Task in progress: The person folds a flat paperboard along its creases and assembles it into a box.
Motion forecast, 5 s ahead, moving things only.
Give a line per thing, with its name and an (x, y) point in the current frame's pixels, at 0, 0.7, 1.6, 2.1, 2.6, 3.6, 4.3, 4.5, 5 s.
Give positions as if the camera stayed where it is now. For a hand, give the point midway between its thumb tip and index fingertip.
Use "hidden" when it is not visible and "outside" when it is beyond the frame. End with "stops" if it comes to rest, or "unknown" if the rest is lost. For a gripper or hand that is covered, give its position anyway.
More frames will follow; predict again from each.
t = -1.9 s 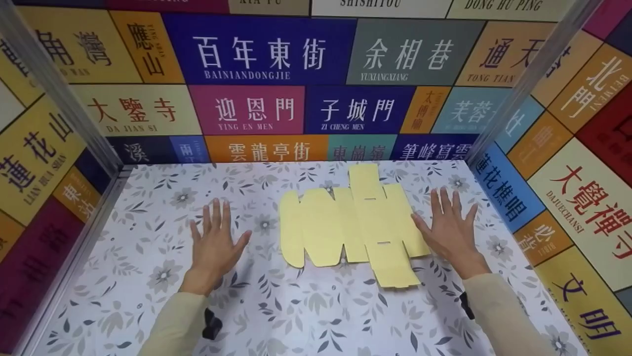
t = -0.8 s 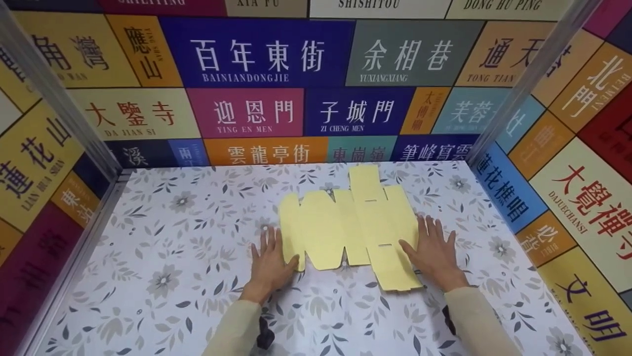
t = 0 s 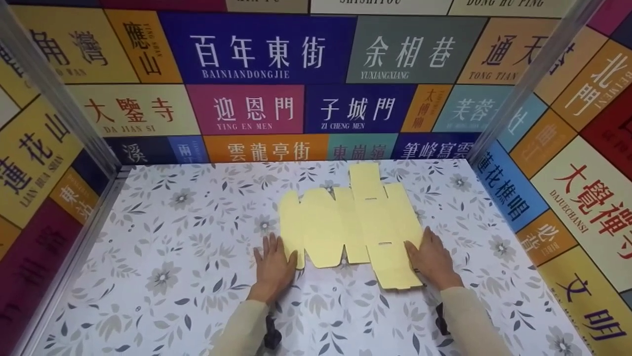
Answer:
yellow paperboard box blank: (353, 226) (351, 226) (354, 233) (353, 231) (352, 223) (338, 217) (323, 219) (320, 220) (315, 221)
left hand: (293, 239) (296, 235) (291, 238) (293, 248) (300, 258) (328, 286) (337, 289) (338, 290) (333, 290)
right hand: (424, 230) (422, 230) (426, 221) (424, 205) (421, 182) (392, 159) (362, 159) (358, 160) (352, 165)

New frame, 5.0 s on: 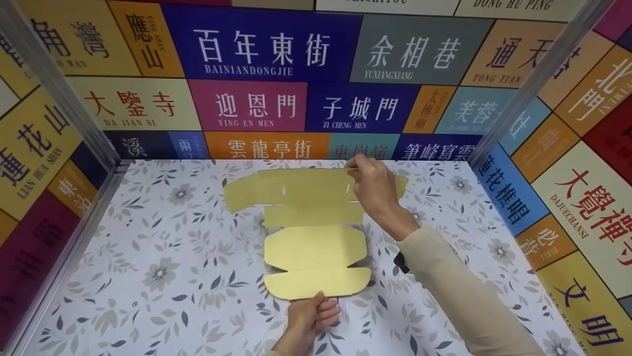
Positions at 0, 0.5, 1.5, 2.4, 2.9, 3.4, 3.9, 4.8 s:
left hand: (331, 289) (330, 292) (327, 241) (318, 246) (317, 248) (317, 248) (315, 248) (314, 238)
right hand: (355, 165) (355, 168) (355, 169) (354, 175) (353, 180) (354, 182) (353, 184) (351, 192)

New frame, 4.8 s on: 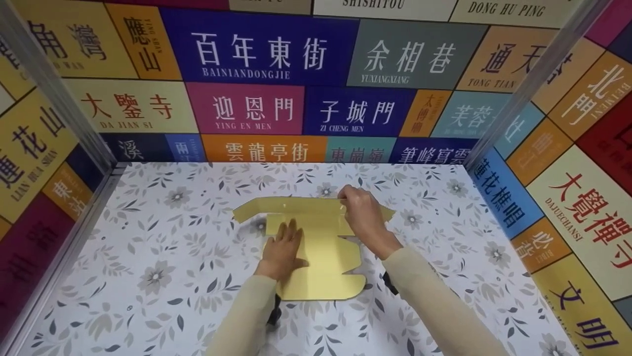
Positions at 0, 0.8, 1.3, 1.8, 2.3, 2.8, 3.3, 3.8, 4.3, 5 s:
right hand: (348, 194) (346, 200) (345, 200) (341, 202) (336, 212) (331, 211) (330, 203) stops

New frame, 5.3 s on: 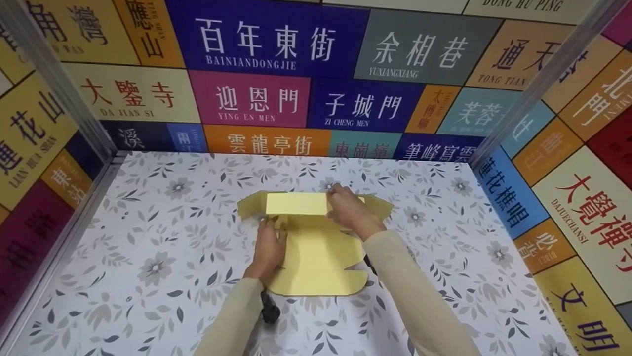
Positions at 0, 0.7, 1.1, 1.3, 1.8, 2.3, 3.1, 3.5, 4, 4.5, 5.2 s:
left hand: (288, 216) (272, 210) (281, 206) (286, 207) (293, 212) (298, 215) (297, 215) (284, 214) (276, 216) (278, 215) (293, 214)

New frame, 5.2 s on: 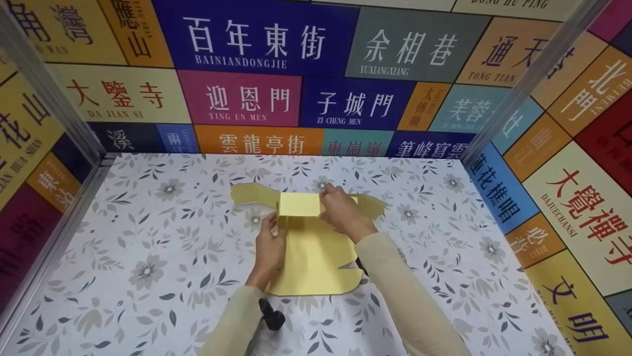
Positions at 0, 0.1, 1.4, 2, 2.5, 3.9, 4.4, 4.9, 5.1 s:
left hand: (286, 214) (287, 215) (281, 218) (240, 207) (246, 211) (277, 232) (285, 234) (288, 217) (290, 215)

